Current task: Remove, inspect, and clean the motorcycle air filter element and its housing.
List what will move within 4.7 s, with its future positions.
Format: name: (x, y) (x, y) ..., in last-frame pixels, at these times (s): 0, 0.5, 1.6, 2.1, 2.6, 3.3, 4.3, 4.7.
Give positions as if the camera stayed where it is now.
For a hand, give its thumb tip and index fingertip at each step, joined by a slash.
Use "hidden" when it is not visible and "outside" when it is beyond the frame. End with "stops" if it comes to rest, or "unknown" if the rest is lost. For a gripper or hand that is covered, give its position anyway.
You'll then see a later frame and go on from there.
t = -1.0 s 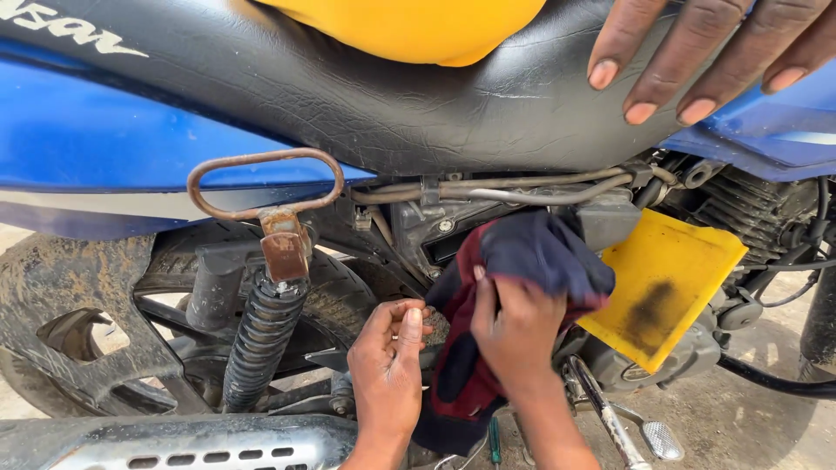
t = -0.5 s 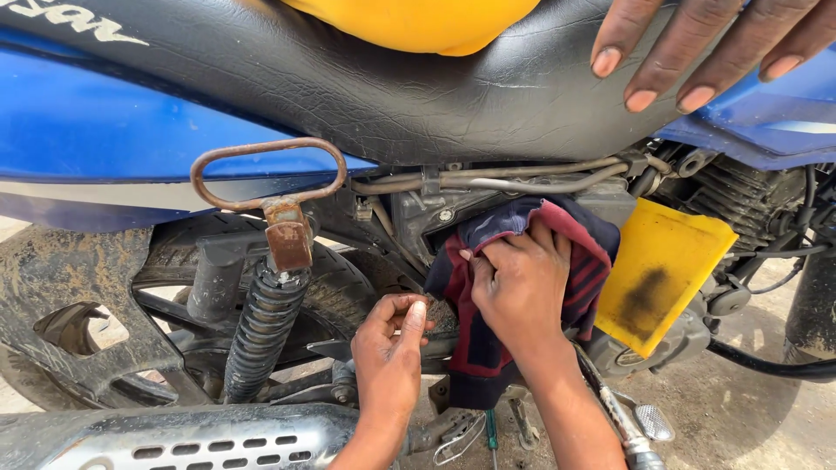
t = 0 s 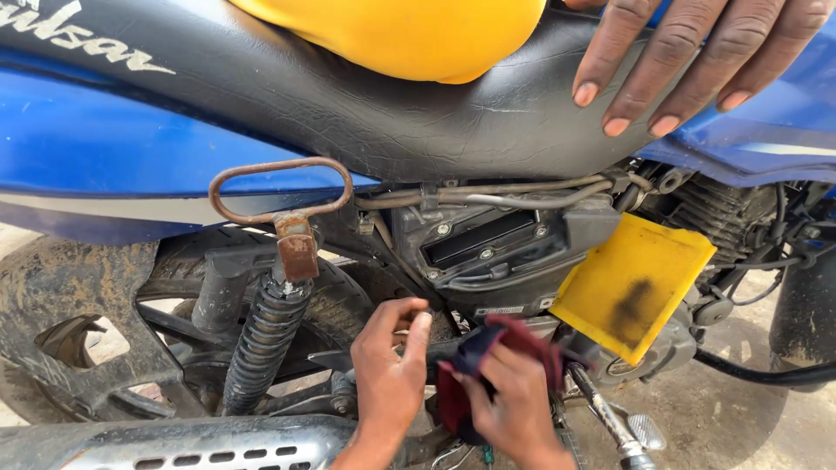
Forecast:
navy and maroon cloth: (503, 366) (486, 408) (478, 412) (477, 412) (482, 469) (494, 460) (490, 403) (510, 409)
black framed mesh filter screen: (478, 240) (478, 240) (487, 237) (483, 237) (500, 273) (470, 365) (442, 360) (444, 366)
left hand: (424, 314)/(424, 306) (468, 266)/(483, 243) (494, 254)/(501, 253) (482, 264)/(491, 252) (529, 352)/(530, 353) (430, 323)/(429, 322) (411, 297)/(472, 279) (410, 291)/(477, 278)
right hand: (458, 368)/(456, 355) (467, 425)/(473, 409) (458, 434)/(464, 417) (458, 429)/(459, 411) (464, 422)/(472, 422) (543, 390)/(521, 362) (459, 422)/(476, 397) (470, 426)/(478, 411)

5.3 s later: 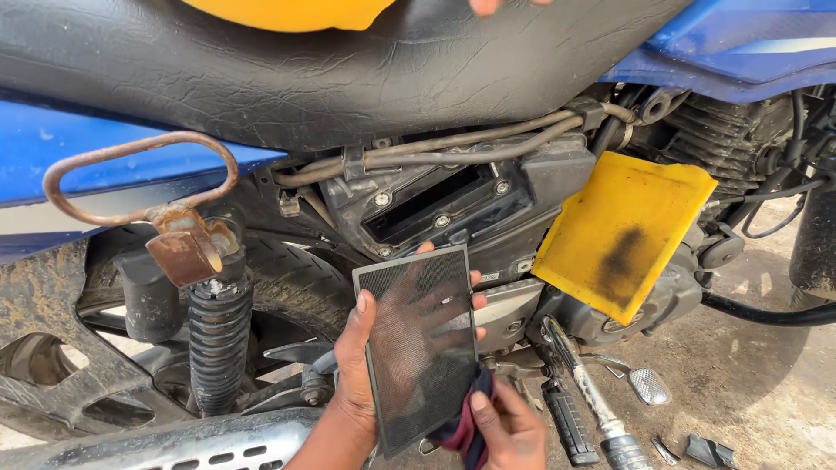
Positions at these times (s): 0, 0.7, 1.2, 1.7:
navy and maroon cloth: (470, 420) (489, 411) (531, 412) (530, 408)
black framed mesh filter screen: (421, 345) (435, 346) (480, 377) (504, 352)
left hand: (363, 286)/(442, 250) (393, 295)/(448, 245) (447, 320)/(516, 318) (496, 380)/(513, 349)
right hand: (482, 398)/(484, 375) (495, 395)/(476, 393) (522, 411)/(517, 413) (537, 390)/(516, 373)

